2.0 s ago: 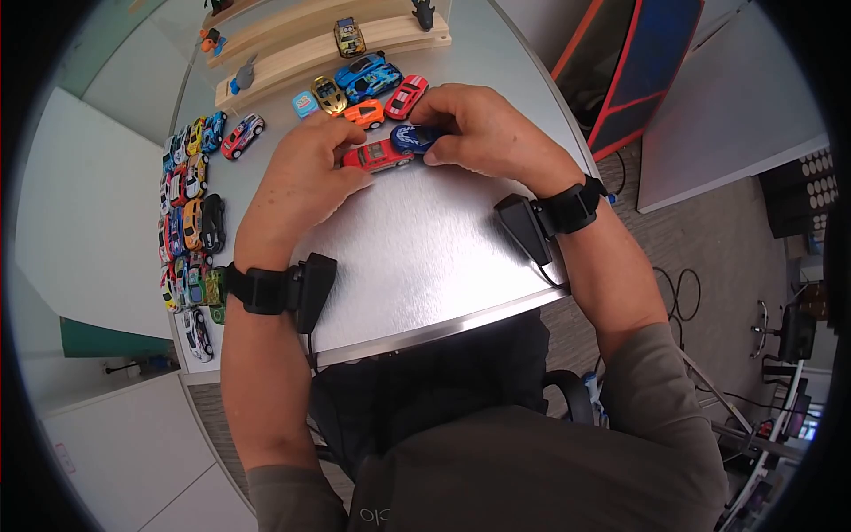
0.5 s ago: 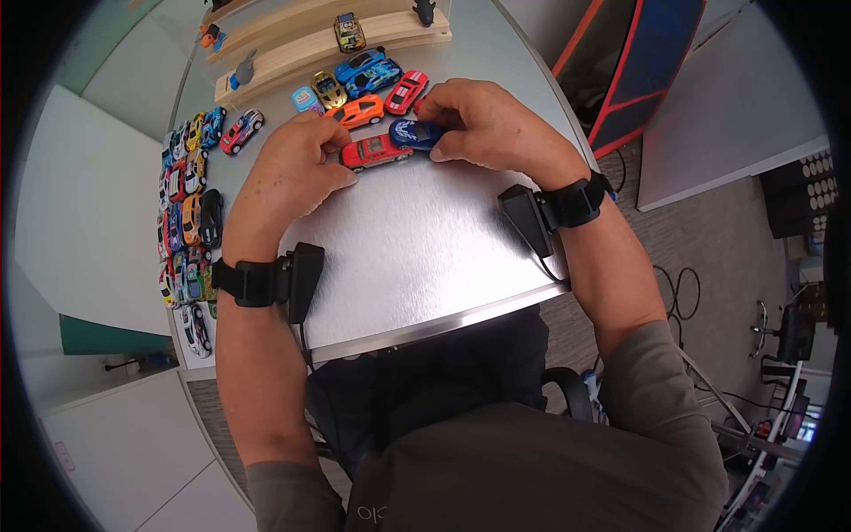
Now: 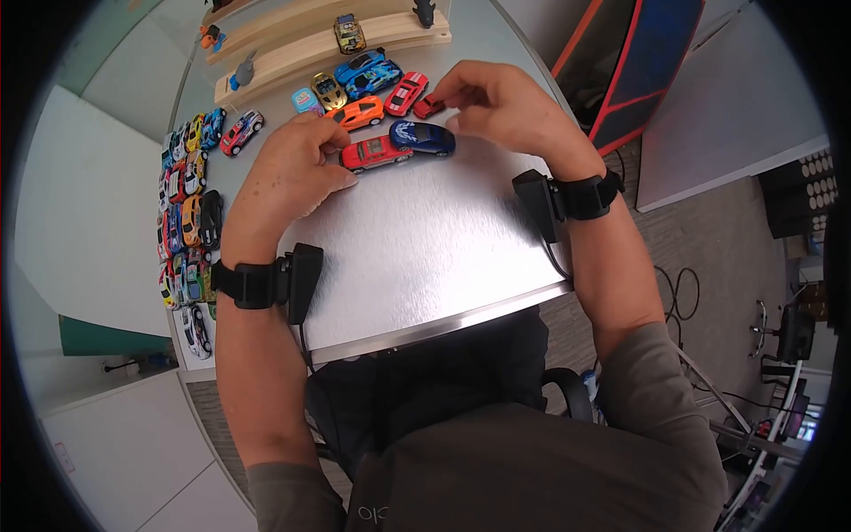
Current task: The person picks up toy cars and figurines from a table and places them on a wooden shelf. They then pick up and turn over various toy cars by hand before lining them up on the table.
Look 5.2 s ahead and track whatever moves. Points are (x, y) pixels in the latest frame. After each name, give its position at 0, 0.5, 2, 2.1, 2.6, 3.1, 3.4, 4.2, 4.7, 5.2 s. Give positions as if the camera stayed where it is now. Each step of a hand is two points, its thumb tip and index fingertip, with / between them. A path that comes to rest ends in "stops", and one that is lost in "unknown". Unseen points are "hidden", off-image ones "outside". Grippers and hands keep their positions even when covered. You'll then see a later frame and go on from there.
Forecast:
black toy car: (211, 219) (211, 219) (224, 213) (232, 214) (310, 165) (310, 170) (309, 170) (316, 167) (329, 168) (329, 169)
left hand: (347, 179)/(339, 150) (351, 174)/(338, 146) (229, 223)/(216, 200) (234, 223)/(227, 199) (304, 179)/(312, 146) (298, 192)/(298, 154) (297, 194)/(294, 165) (300, 187)/(303, 156) (321, 187)/(325, 154) (322, 191)/(327, 151)
right hand: (453, 131)/(437, 104) (451, 99)/(447, 93) (440, 101)/(440, 101) (440, 100)/(440, 101) (439, 99)/(438, 99) (422, 134)/(415, 105) (405, 162)/(396, 118) (393, 164)/(385, 137) stops

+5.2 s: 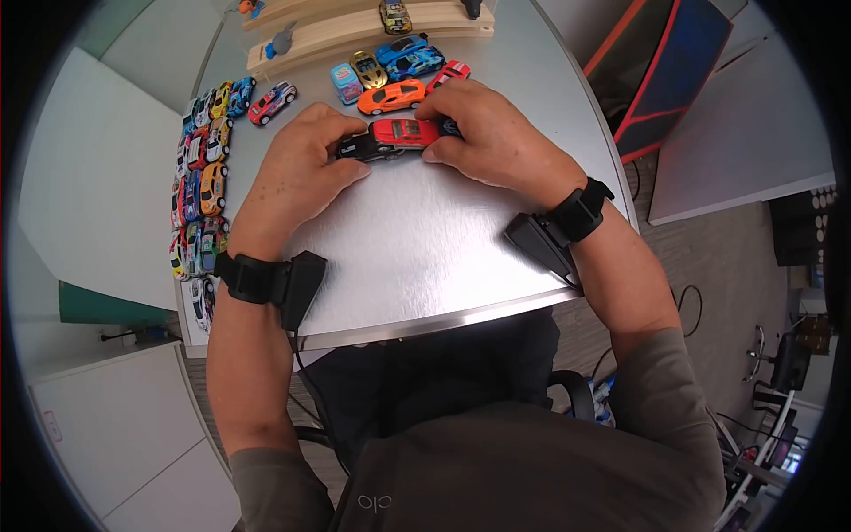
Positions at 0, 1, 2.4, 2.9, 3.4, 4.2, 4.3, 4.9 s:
navy toy car with white graphic: (452, 128) (474, 133) (442, 127) stops
right hand: (429, 152)/(429, 120) (490, 148)/(484, 118) (454, 145)/(449, 114) (455, 145)/(449, 114) (451, 148)/(450, 115) (455, 147)/(449, 115) (453, 148)/(449, 115) (469, 124)/(463, 94)

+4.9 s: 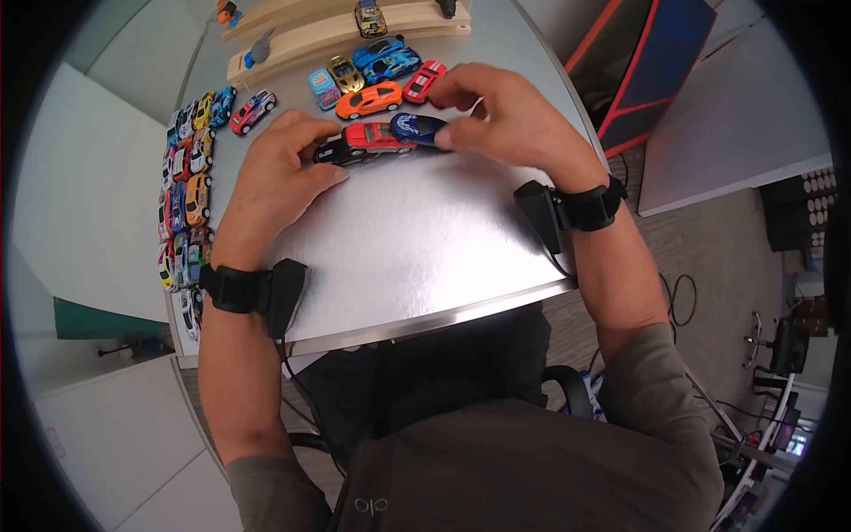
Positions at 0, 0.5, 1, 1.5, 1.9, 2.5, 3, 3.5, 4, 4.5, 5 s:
red toy car with white stripes: (424, 81) (424, 81) (425, 83) (443, 72) (457, 73) (461, 67) (461, 67) (461, 67) (461, 67) (459, 75) (453, 59)
right hand: (446, 123)/(438, 93) (467, 90)/(460, 68) (441, 89)/(420, 64) (456, 84)/(430, 58) (467, 93)/(456, 73) (432, 138)/(426, 112) (427, 141)/(420, 113) (427, 149)/(421, 110) (478, 77)/(468, 49) (462, 86)/(456, 57) (460, 76)/(460, 53)

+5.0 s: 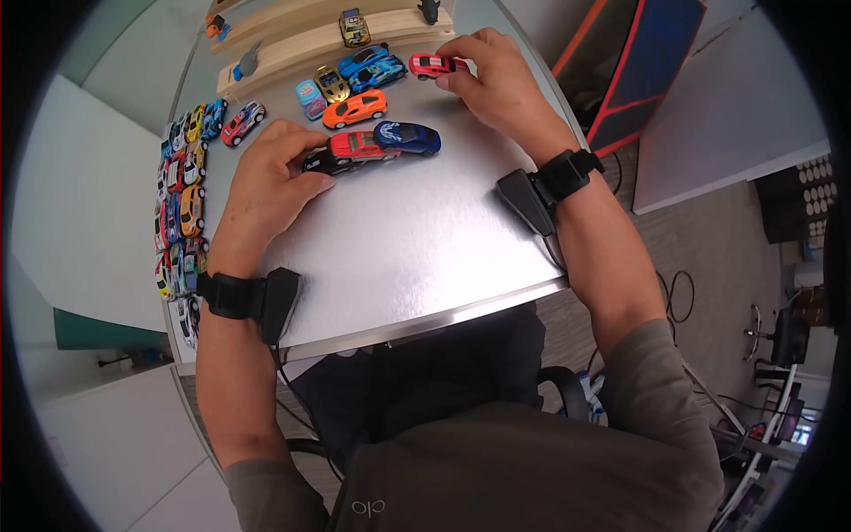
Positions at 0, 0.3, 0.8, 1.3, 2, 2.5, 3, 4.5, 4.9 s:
red toy car with white stripes: (435, 65) (437, 97) (440, 122) (437, 129) stops
right hand: (443, 82)/(443, 59) (453, 111)/(447, 89) (455, 137)/(450, 115) (452, 141)/(446, 118) (452, 150)/(443, 116) (453, 155)/(442, 119) (449, 155)/(445, 115) (470, 47)/(477, 74) (457, 62)/(467, 80)

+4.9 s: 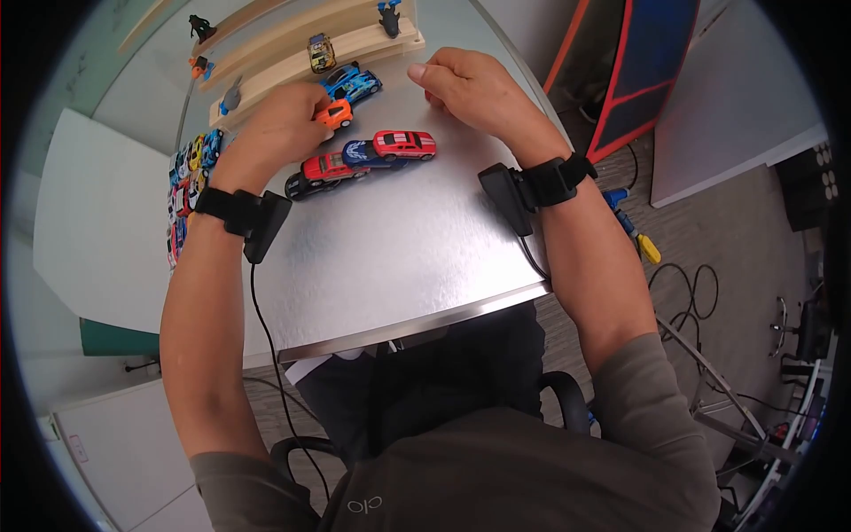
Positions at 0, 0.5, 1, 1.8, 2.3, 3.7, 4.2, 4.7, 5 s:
orange toy sports car: (331, 116) (389, 74) (398, 61) (402, 85) (432, 127) (434, 138) stops
left hand: (321, 137)/(319, 116) (362, 86)/(382, 51) (353, 93)/(356, 45) (288, 211)/(285, 162) (290, 206)/(291, 167) (294, 206)/(294, 172) stops
right hand: (410, 74)/(429, 88) (391, 93)/(392, 61) (399, 87)/(405, 54) (408, 108)/(408, 83) (442, 147)/(438, 127) (445, 133)/(441, 119) (453, 128)/(449, 116) (452, 149)/(440, 124) (452, 152)/(438, 126)

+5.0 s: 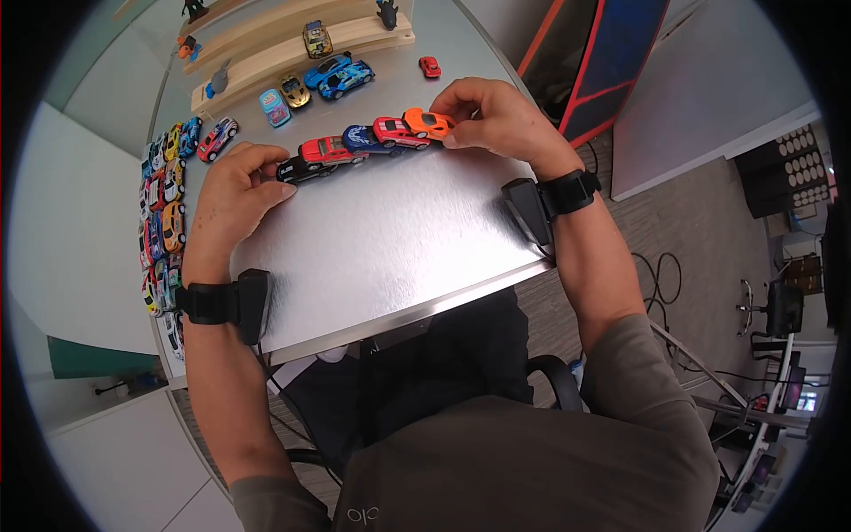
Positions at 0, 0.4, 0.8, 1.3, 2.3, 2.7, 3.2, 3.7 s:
blue and black patterned toy car: (346, 80) (346, 80) (346, 80) (342, 82) (441, 77) (456, 108) (452, 118) (458, 112)
right hand: (449, 140)/(435, 115) (449, 134)/(439, 110) (415, 89)/(405, 68) (375, 88)/(343, 63) (455, 93)/(444, 73) (473, 119)/(458, 98) (469, 128)/(455, 108) (473, 127)/(455, 107)

